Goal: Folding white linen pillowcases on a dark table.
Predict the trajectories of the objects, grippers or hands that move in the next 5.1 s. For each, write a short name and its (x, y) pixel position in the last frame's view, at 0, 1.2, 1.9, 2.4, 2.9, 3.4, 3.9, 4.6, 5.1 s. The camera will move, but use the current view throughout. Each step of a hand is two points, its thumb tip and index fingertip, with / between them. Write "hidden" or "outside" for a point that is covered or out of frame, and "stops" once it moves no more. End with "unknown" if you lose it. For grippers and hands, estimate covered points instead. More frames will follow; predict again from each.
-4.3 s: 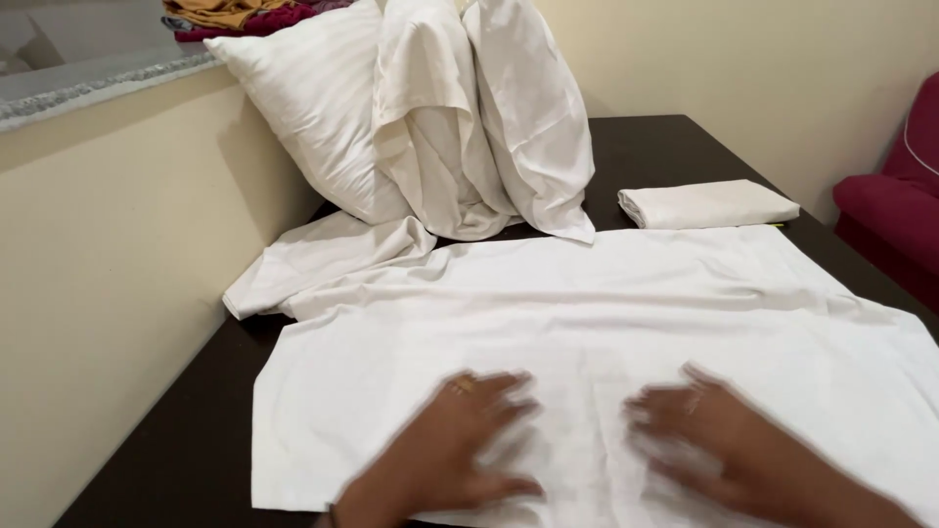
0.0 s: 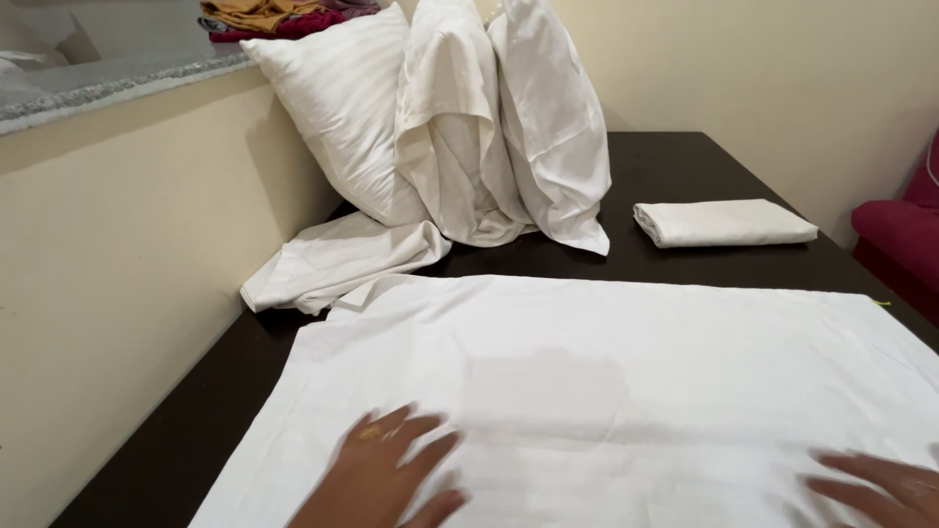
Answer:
white linen pillowcase: (587, 433) (593, 432) (592, 430) (597, 456) (598, 453) (599, 450) stops
left hand: (458, 494)/(452, 437) (577, 394)/(583, 365) (457, 338)/(450, 312) (424, 383)/(413, 349) (453, 349)/(432, 318) (460, 352)/(439, 317) (458, 351)/(437, 319) (422, 338)/(409, 311) (434, 352)/(426, 324)

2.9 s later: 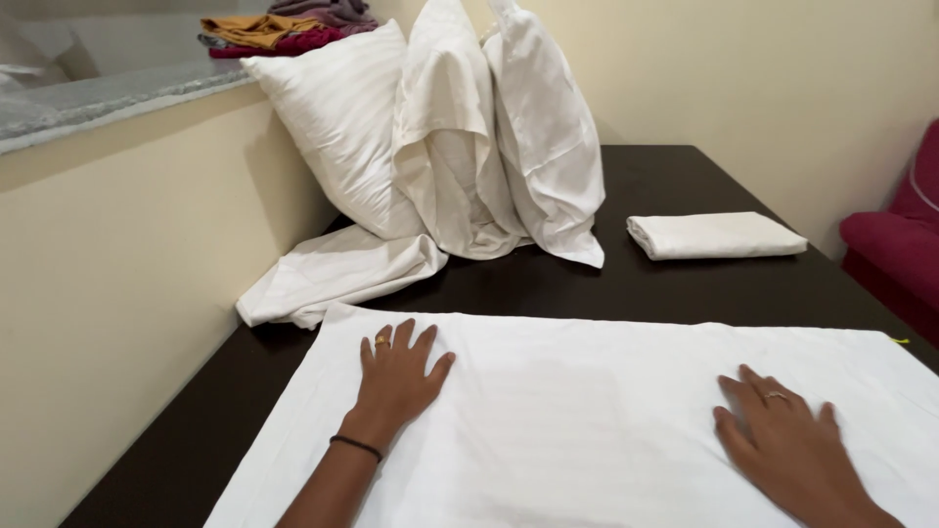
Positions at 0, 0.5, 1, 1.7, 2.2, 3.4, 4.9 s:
left hand: (446, 356)/(425, 326) (453, 360)/(432, 325) (450, 358)/(430, 327) (415, 346)/(402, 319) (427, 360)/(419, 332) (476, 373)/(465, 338) (464, 374)/(460, 346)
right hand: (718, 420)/(730, 386) (480, 386)/(491, 350) (691, 374)/(685, 344) (775, 369)/(792, 343) (775, 368)/(792, 343) (619, 425)/(637, 383) (678, 387)/(679, 357)

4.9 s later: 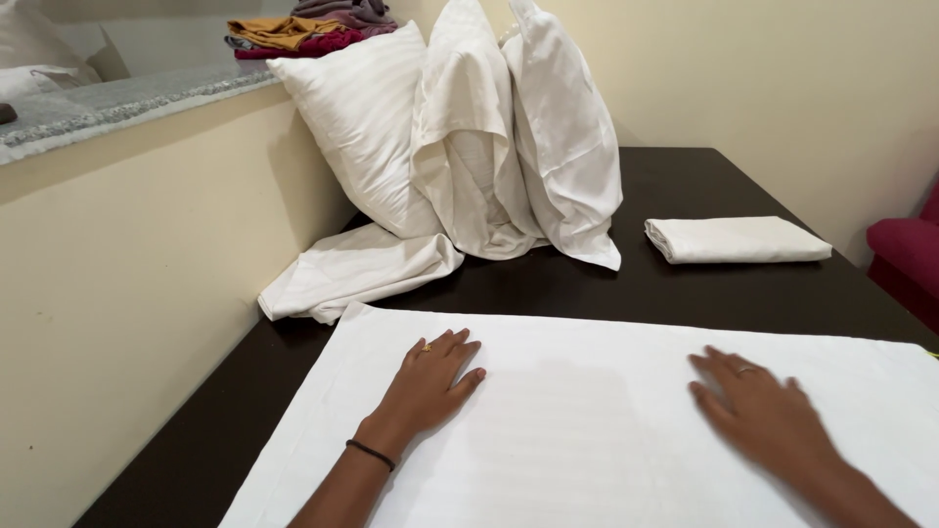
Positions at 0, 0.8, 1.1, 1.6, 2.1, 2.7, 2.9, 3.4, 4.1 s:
white linen pillowcase: (610, 462) (610, 460) (611, 463) (609, 460) (606, 460) (598, 422) (594, 405) stops
left hand: (480, 374)/(475, 347) (480, 374)/(475, 347) (470, 370)/(459, 340) (428, 352)/(417, 336) (469, 509)/(442, 453) (477, 388)/(459, 348) (481, 368)/(464, 335) (556, 432)/(538, 386) (508, 390)/(496, 351)
right hand: (695, 392)/(697, 362) (881, 378)/(874, 359) (869, 378)/(869, 367) (860, 378)/(868, 365) outside/(819, 490) (749, 407)/(760, 377) (736, 378)/(746, 354) (652, 433)/(640, 393) (757, 375)/(753, 361)

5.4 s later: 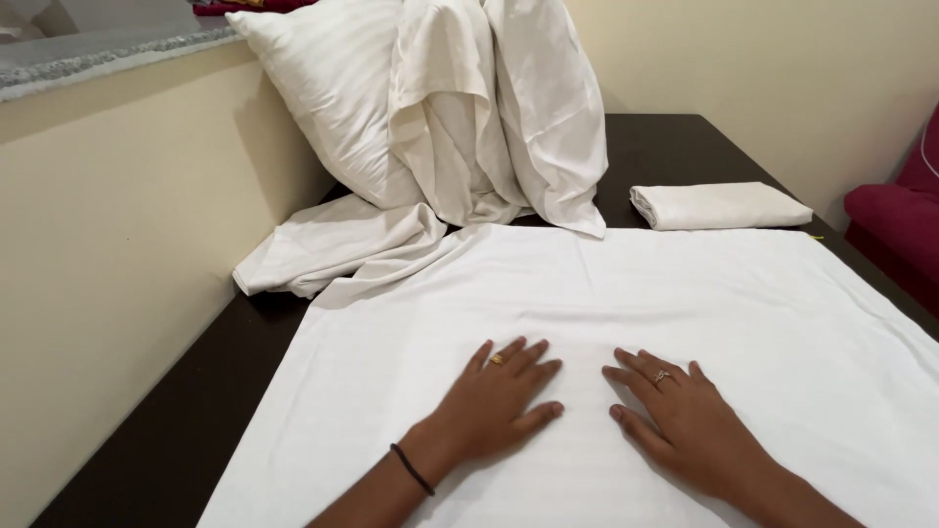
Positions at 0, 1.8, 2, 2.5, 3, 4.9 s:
white linen pillowcase: (580, 378) (583, 369) (583, 369) (593, 363) (593, 363) (581, 391)
left hand: (558, 411)/(558, 365) (625, 482)/(614, 460) (639, 472)/(637, 437) (601, 431)/(608, 396) (586, 466)/(587, 421) (279, 282)/(285, 305)
right hand: (617, 416)/(607, 372) (670, 492)/(644, 467) (687, 478)/(669, 455) (650, 448)/(655, 403) (693, 438)/(677, 411) unknown

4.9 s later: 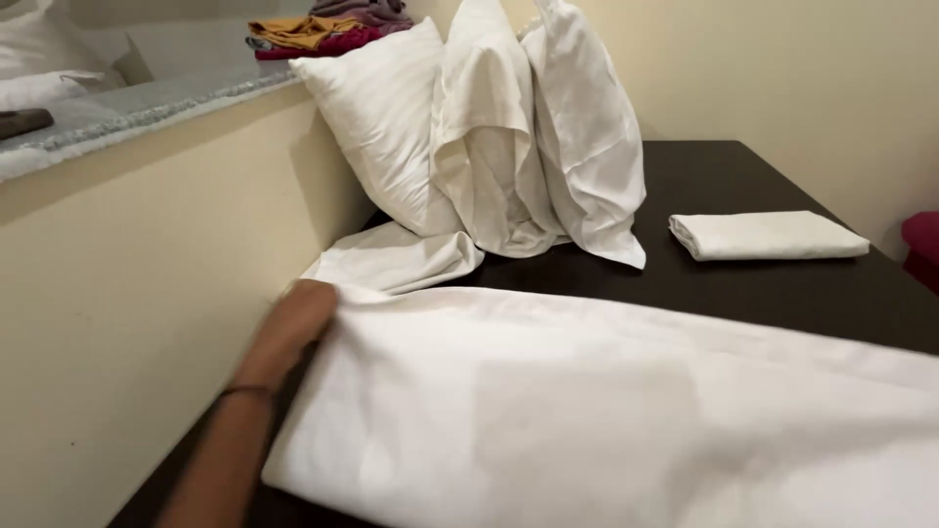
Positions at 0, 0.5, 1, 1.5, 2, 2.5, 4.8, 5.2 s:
white linen pillowcase: (624, 418) (641, 428) (633, 435) (643, 450) (644, 450) (645, 448) (643, 448) (630, 443)
left hand: (332, 299)/(336, 321) (390, 336)/(375, 346) (395, 344)/(376, 326) (370, 355)/(341, 370) (369, 345)/(343, 364) (347, 349)/(343, 358) (393, 338)/(377, 310) (583, 471)/(570, 412)

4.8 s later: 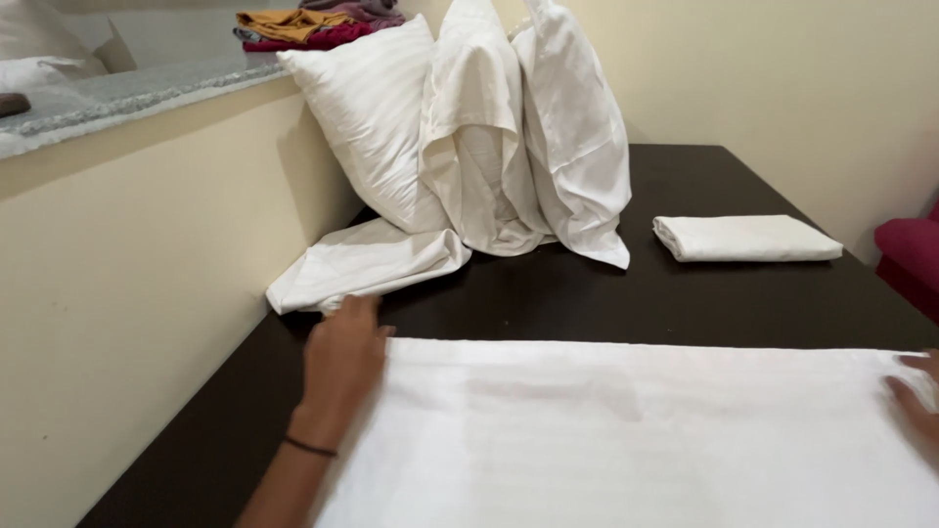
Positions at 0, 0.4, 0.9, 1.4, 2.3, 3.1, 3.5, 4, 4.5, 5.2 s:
white linen pillowcase: (638, 440) (625, 435) (619, 404) (621, 410) (629, 415) (624, 419) stops
left hand: (391, 331)/(375, 303) (580, 462)/(567, 405) (565, 410)/(556, 359) (609, 483)/(606, 415) (689, 433)/(632, 371) (437, 347)/(403, 330) (512, 367)/(500, 343) (354, 339)/(344, 332) (360, 334)/(348, 347) (354, 331)/(340, 339)

